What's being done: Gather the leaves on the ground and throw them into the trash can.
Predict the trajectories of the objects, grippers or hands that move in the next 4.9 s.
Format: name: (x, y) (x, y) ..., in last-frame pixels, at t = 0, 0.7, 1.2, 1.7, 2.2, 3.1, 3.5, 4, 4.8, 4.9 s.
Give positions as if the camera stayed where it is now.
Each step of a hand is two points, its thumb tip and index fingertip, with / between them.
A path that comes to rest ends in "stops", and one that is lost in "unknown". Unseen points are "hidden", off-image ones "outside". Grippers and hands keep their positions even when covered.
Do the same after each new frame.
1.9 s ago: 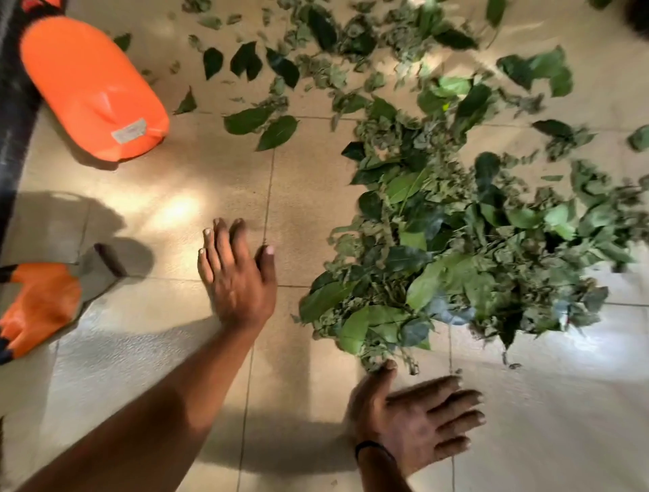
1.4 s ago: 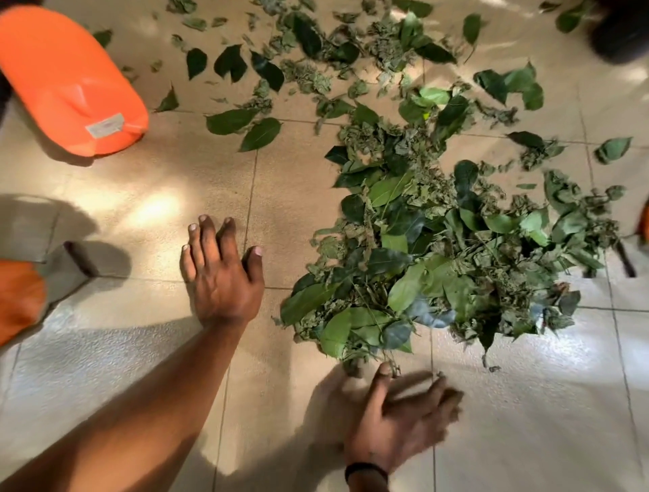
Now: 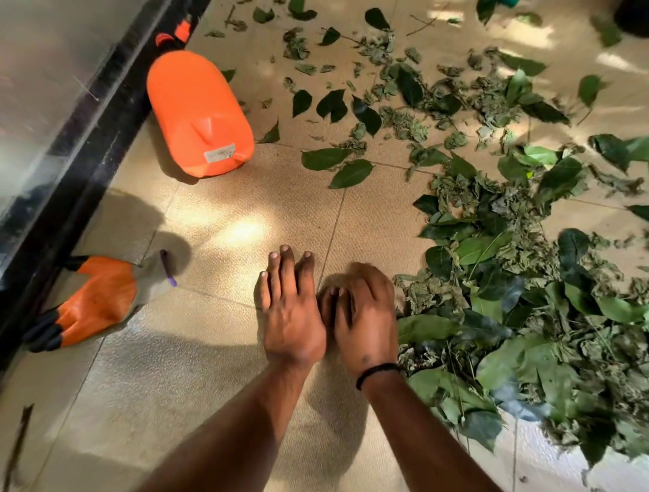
pile of green leaves: (527, 314) (537, 318) (561, 320) (568, 321) (549, 291) (549, 291) (549, 291) (554, 304) (562, 301) (565, 298)
left hand: (320, 287)/(304, 258) (327, 292)/(306, 261) (345, 297)/(306, 261) (333, 293)/(306, 257) (323, 291)/(305, 258) (322, 203)/(308, 185) (322, 247)/(306, 219) (329, 244)/(308, 216) (396, 406)/(377, 265) (393, 407)/(378, 264)
right hand: (348, 291)/(349, 281) (345, 284)/(341, 268) (389, 273)/(402, 255) (394, 248)/(407, 229) (342, 246)/(380, 223) (344, 249)/(381, 218) (344, 248)/(377, 220) (362, 391)/(364, 347) (431, 345)/(430, 308) (434, 350)/(430, 311)

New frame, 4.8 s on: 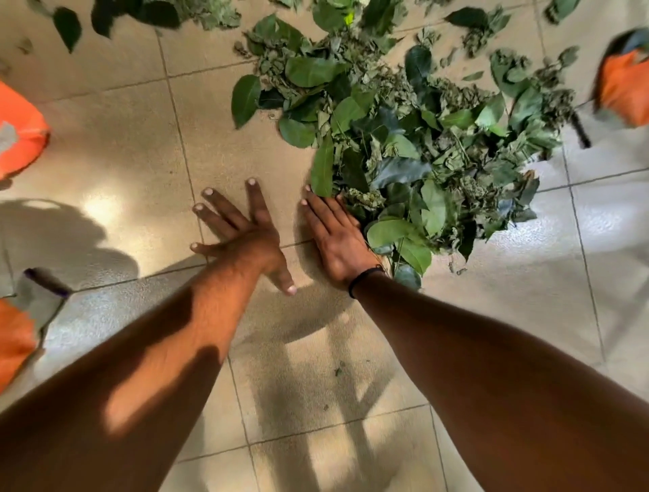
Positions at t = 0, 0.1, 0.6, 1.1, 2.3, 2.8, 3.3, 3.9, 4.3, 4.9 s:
pile of green leaves: (406, 142) (406, 138) (403, 144) (393, 131) (364, 123) (367, 123) (364, 121) (363, 119) (360, 127) (357, 108)
left hand: (304, 291)/(241, 184) (301, 292)/(240, 183) (308, 298)/(249, 185) (312, 300)/(252, 184) (307, 302)/(256, 183) (312, 303)/(257, 185) (305, 306)/(255, 184) (303, 298)/(248, 182) (301, 300)/(251, 182) (299, 296)/(243, 182)
right hand: (318, 231)/(307, 200) (321, 234)/(308, 203) (421, 250)/(477, 253) (485, 189)/(513, 187) (525, 109)/(559, 104) (543, 49)/(586, 44) outside (468, 150)/(511, 132) (332, 252)/(408, 199) (379, 193)/(421, 166)

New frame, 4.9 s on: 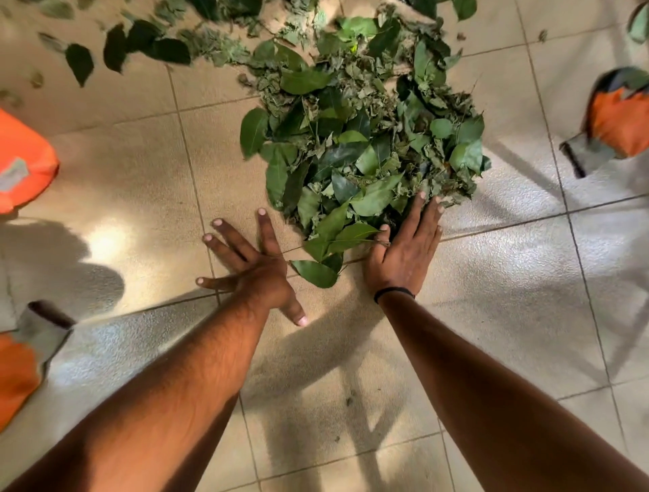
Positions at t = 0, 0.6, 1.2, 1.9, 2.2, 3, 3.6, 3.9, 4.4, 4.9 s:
pile of green leaves: (365, 142) (365, 139) (361, 141) (364, 131) (392, 159) stops
handful of leaves and stems: hidden hidden hidden hidden hidden hidden hidden (383, 32) outside outside
left hand: (309, 326)/(253, 213) (311, 324)/(256, 211) (318, 317)/(253, 216) (322, 311)/(246, 210) (330, 259)/(237, 187) (305, 194)/(278, 168) (331, 155)/(346, 139) (336, 135)/(350, 133) outside outside
right hand: (386, 222)/(427, 197) (359, 218)/(418, 191) (354, 222)/(393, 211) (363, 209)/(402, 169) (379, 103)/(383, 86) (335, 71)/(338, 76) (375, 60)/(380, 55) (400, 30)/(397, 33) outside outside

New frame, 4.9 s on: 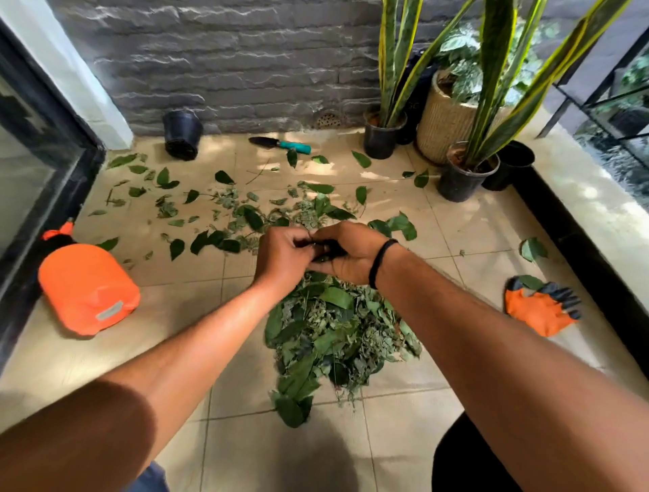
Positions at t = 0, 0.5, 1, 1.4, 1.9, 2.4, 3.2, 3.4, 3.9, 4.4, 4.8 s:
handful of leaves and stems: (322, 248) (350, 248) (359, 258) (353, 255) (344, 259) (364, 261) (377, 259) (385, 259) (377, 245) (370, 249) (360, 255)
left hand: (321, 245)/(324, 238) (303, 325)/(312, 316) (291, 317)/(295, 321) (338, 276)/(334, 258) (333, 247)/(332, 232) (354, 264)/(355, 278) (306, 357)/(319, 353) (305, 328)/(311, 332) (356, 246)/(349, 234) (349, 247)/(359, 238) (320, 239)/(319, 236)
right hand: (311, 239)/(305, 238) (354, 248)/(352, 242) (359, 260)/(356, 253) (356, 250)/(356, 241) (343, 252)/(329, 251) (339, 244)/(333, 244) (373, 250)/(356, 247) (381, 248)/(363, 245) (376, 238)/(366, 233) (361, 243)/(352, 245) (343, 236)/(340, 243)

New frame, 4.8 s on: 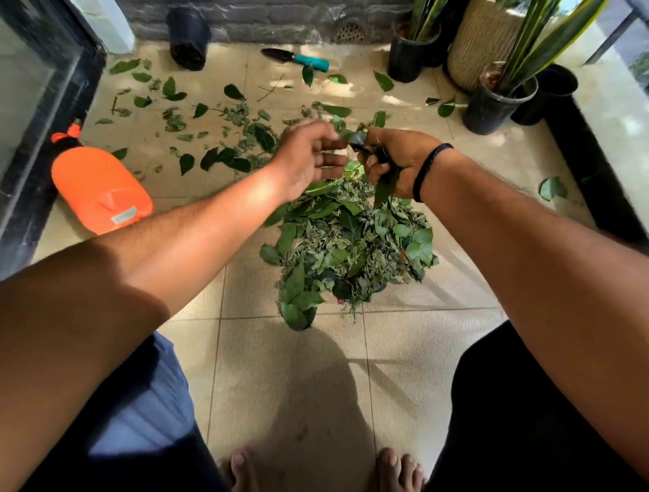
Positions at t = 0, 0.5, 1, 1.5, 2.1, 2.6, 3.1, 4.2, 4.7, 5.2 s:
handful of leaves and stems: (377, 162) (371, 178) (377, 178) (378, 187) (383, 184) (376, 184) (390, 175) (365, 181) (334, 207) (341, 221)
left hand: (337, 142)/(336, 139) (305, 260)/(304, 243) (327, 253)/(327, 264) (345, 291)/(342, 297) (356, 292)/(342, 302) (350, 305)/(341, 305) (361, 254)/(356, 264) (348, 167)/(335, 162) (327, 274)/(330, 275) (335, 292)/(335, 300)
right hand: (361, 142)/(358, 147) (352, 162)/(345, 168) (355, 163)/(350, 170) (354, 171)/(352, 179) (361, 167)/(359, 175) (350, 167)/(352, 174) (366, 156)/(369, 164) (346, 175)/(341, 173) (344, 219)/(344, 227) (352, 233)/(348, 241)

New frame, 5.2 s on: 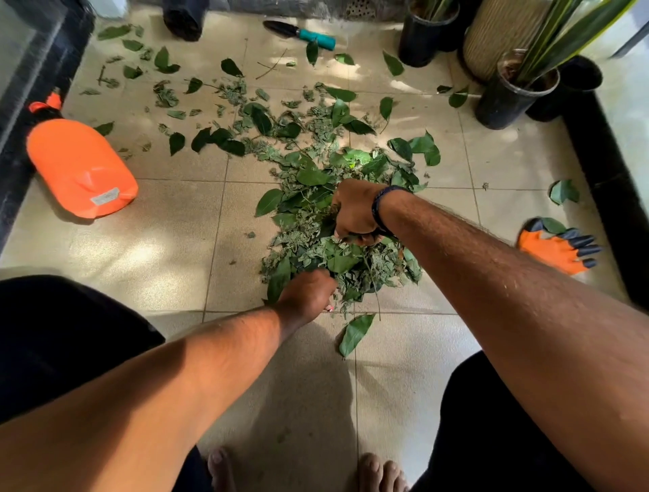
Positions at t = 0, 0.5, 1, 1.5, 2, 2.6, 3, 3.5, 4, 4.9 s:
handful of leaves and stems: (335, 218) (345, 203) (333, 162) (294, 157) (297, 159) (286, 304) outside hidden hidden hidden
left hand: (326, 290)/(326, 299) (332, 302)/(333, 303) (337, 221)/(337, 224) (275, 152)/(281, 144) (275, 159)/(285, 147) (251, 303)/(266, 306) outside/(323, 460) unknown
right hand: (346, 232)/(342, 239) (357, 225)/(353, 230) (344, 167)/(339, 169) (288, 148)/(295, 146) (286, 148)/(301, 130) (274, 319)/(266, 313) outside/(314, 488) unknown

